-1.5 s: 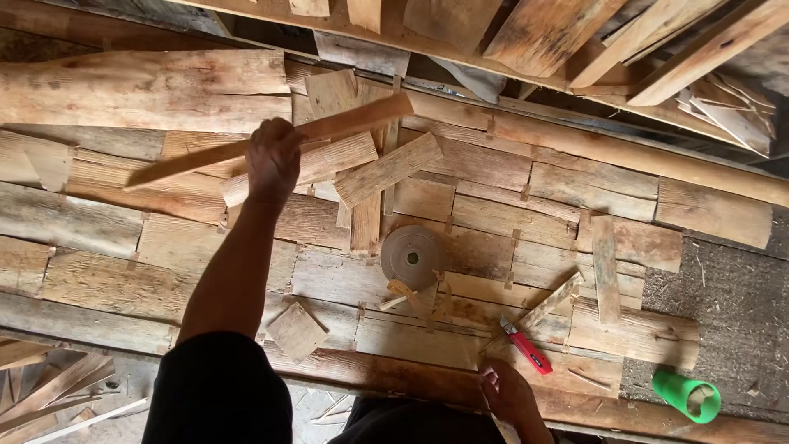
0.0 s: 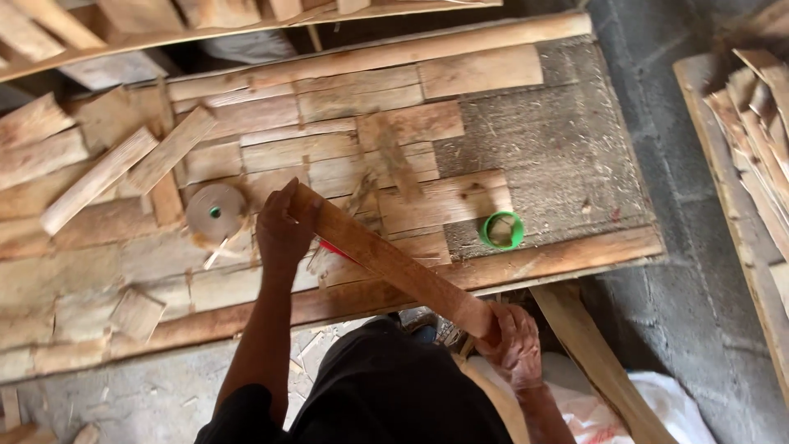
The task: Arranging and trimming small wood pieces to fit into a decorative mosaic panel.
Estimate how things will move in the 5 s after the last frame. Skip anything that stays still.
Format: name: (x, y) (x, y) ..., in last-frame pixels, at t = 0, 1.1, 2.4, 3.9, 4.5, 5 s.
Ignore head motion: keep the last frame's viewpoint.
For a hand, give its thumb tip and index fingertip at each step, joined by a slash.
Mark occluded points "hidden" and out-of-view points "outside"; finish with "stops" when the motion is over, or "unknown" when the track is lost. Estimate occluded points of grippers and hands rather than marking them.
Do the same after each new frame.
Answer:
long reddish-brown wood strip: (392, 263) (572, 111) (569, 132) (572, 125) stops
left hand: (319, 202)/(296, 179) (376, 162)/(359, 145) (417, 225)/(410, 218) (420, 233)/(414, 226) (416, 237)/(411, 230) (416, 238)/(410, 231)
right hand: (477, 329)/(496, 301) (559, 213)/(602, 198) (558, 189)/(601, 181) (563, 182)/(585, 164) (570, 180)/(591, 173) (570, 180)/(590, 167)

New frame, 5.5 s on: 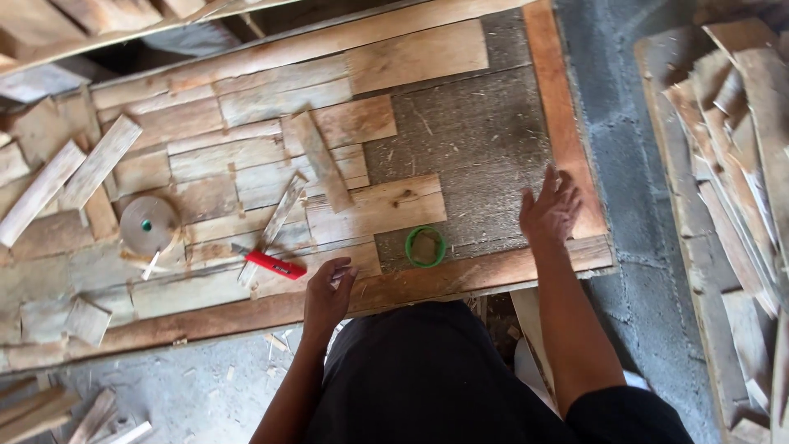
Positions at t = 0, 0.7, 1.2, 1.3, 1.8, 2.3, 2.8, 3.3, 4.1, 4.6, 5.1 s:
bunch of wood veneer scraps: (81, 166) (81, 166) (81, 166) (81, 166) (81, 166) (81, 166) (81, 166) (81, 166) (112, 155) (111, 153) (199, 155)
wide tan veneer piece with small knots: (43, 133) (43, 133) (43, 133) (43, 133) (43, 133) (43, 133) (43, 133) (43, 133) (62, 131) (61, 128) (160, 103)
left hand: (353, 269)/(347, 261) (363, 299)/(355, 289) (341, 287)/(335, 284) (325, 284)/(323, 283) (256, 265)/(263, 272) (250, 260)/(257, 271) (237, 278)/(247, 289) (140, 228)/(134, 240) (144, 164)/(126, 193) (131, 166)/(130, 176) (217, 172)/(217, 174)
right hand: (525, 189)/(555, 165) (442, 210)/(443, 186) (419, 249)/(420, 204) (415, 245)/(420, 202) (390, 252)/(389, 217) (376, 276)/(372, 255) (366, 285)/(353, 266) (378, 263)/(372, 247) (412, 272)/(408, 248) (400, 274)/(397, 252) (388, 279)/(384, 255)

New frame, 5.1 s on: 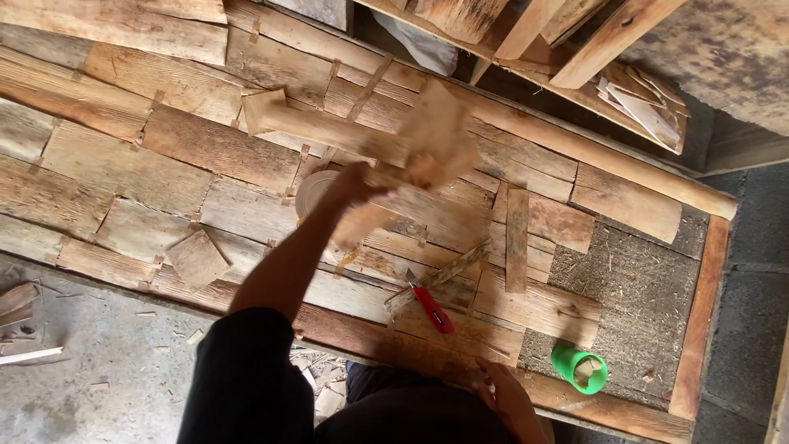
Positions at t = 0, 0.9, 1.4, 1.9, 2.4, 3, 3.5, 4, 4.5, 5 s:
bunch of wood veneer scraps: (404, 179) (486, 219) (480, 225) stops
wide tan veneer piece with small knots: (429, 126) (505, 163) (496, 182) (504, 252) (528, 321) (551, 350) (556, 322) (576, 290) (570, 288) (570, 262)
left hand: (395, 196)/(381, 188) (460, 208)/(455, 206) (450, 181)/(452, 189) (437, 255)/(441, 252) (451, 317)/(453, 309) (471, 343)/(470, 334) (487, 316)/(485, 305) (513, 279)/(505, 270) (487, 268)/(483, 266) (497, 261)/(492, 265)
right hand: (476, 384)/(478, 356) (481, 394)/(486, 367) (481, 398)/(488, 373) (526, 345)/(528, 326) (601, 316)/(603, 304) (619, 319)/(616, 318) (646, 312)/(653, 305) (629, 278)/(622, 271) (634, 281)/(620, 279) (607, 300)/(598, 296)

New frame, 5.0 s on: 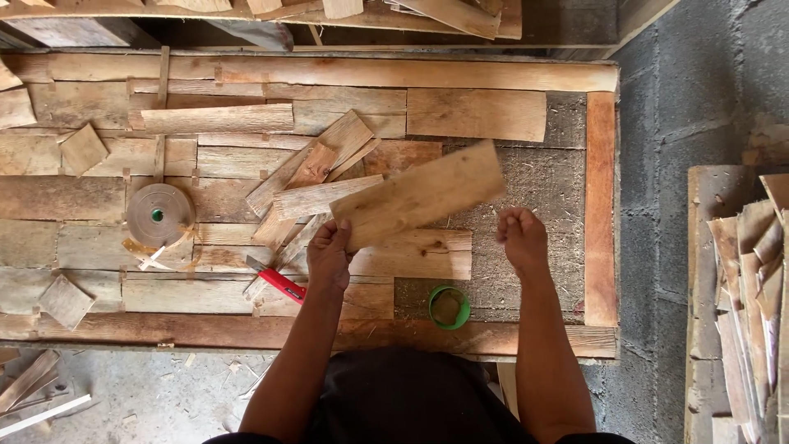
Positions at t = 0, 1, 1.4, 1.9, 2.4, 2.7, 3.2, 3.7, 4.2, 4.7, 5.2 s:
wide tan veneer piece with small knots: (418, 196) (338, 145) (349, 141) (381, 147) (440, 168) (432, 177) (432, 177) (432, 177) (432, 177) (432, 177) (434, 184)
wide pale rectangular veneer piece: (476, 115) (479, 106) (480, 101) (522, 152) (533, 245) (536, 246) (549, 232) (540, 248) stops
red utility knife: (280, 282) (280, 282) (280, 282) (280, 282) (280, 282) (280, 282) (271, 286) (282, 291) (396, 227) (490, 183) (463, 151)
left hand: (345, 221)/(345, 225) (332, 237)/(317, 221) (353, 232)/(337, 214) (385, 231)/(372, 215) (440, 237)/(427, 227) (429, 258)/(425, 258) (299, 292)/(288, 293) (305, 287)/(293, 293) (420, 241)/(410, 243) (440, 227)/(444, 181) (446, 242)/(447, 175)
right hand: (503, 220)/(495, 219) (493, 143)/(499, 96) (501, 123)/(497, 96) (542, 169)/(551, 157) (552, 271)/(569, 256) (556, 284)/(571, 268) (572, 255)/(576, 248) (509, 245)/(517, 225) (411, 265)/(414, 221) (486, 210)/(500, 170) (453, 181)/(471, 146)

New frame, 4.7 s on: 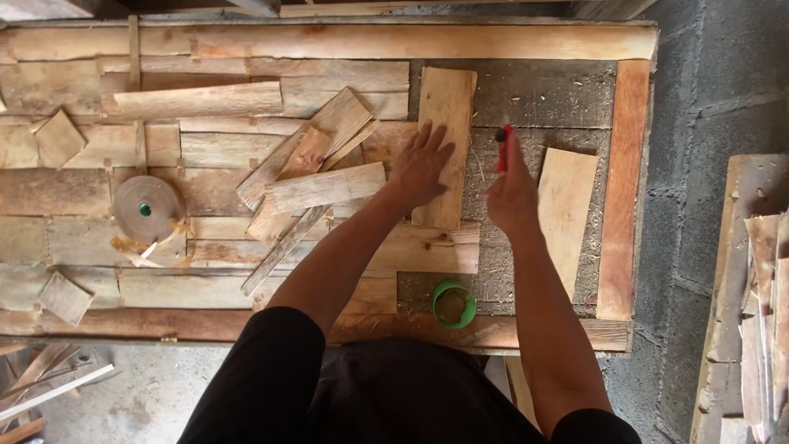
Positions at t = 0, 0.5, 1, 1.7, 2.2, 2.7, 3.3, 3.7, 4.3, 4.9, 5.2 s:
wide tan veneer piece with small knots: (444, 146) (440, 146) (439, 145) (438, 146) (438, 148) (437, 147) (442, 150) (441, 144) (436, 131) (467, 132) (512, 68)
red utility knife: (504, 148) (473, 110) (471, 98) (470, 98) (469, 119) (468, 157) (504, 218) (526, 225) (510, 217) stops
left hand: (447, 192)/(452, 140) (453, 209)/(456, 132) (449, 208)/(456, 130) (442, 207)/(455, 130) (443, 210)/(456, 133) (444, 208)/(459, 132) (448, 207)/(462, 131) (430, 176)/(428, 161) (401, 140)/(397, 125) (379, 140)/(376, 132) (420, 101)/(422, 88)
right hand: (499, 176)/(517, 128) (463, 139)/(485, 97) (459, 131)/(479, 91) (470, 138)/(479, 95) (466, 155)/(476, 113) (466, 199)/(475, 154) (504, 235)/(507, 224) (526, 236)/(540, 223) (475, 200)/(478, 192) (537, 169)/(553, 154) (580, 103)/(600, 89)

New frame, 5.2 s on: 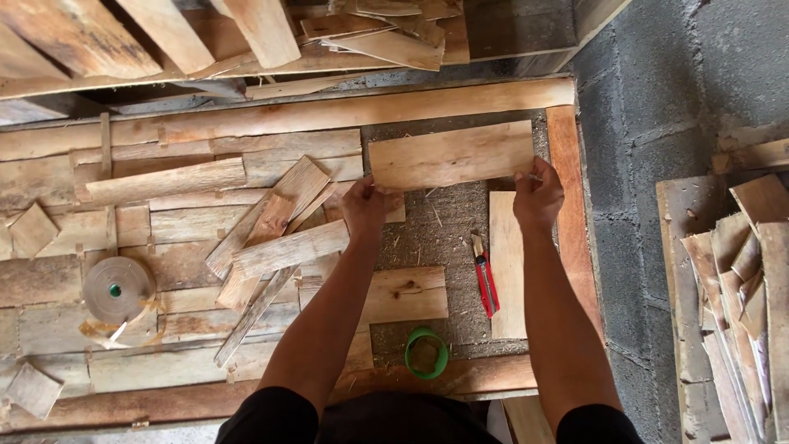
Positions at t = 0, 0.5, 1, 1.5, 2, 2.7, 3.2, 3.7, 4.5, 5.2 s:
wide tan veneer piece with small knots: (451, 155) (461, 138) stops
left hand: (380, 189)/(380, 178) (392, 164)/(394, 154) (400, 166)/(392, 150) (398, 166)/(392, 151) (396, 169)/(391, 148) (400, 170)/(394, 155) (397, 171)/(393, 154) (398, 172)/(405, 150) (390, 167)/(404, 158) (416, 170)/(405, 161)
right hand: (520, 174)/(534, 160) (521, 163)/(536, 152) (522, 160)/(536, 139) (529, 158)/(537, 136) (534, 161)/(538, 131) (531, 153)/(540, 132) (533, 160)/(538, 130) (532, 163)/(537, 130) (536, 159)/(538, 130) (566, 213)/(574, 187)

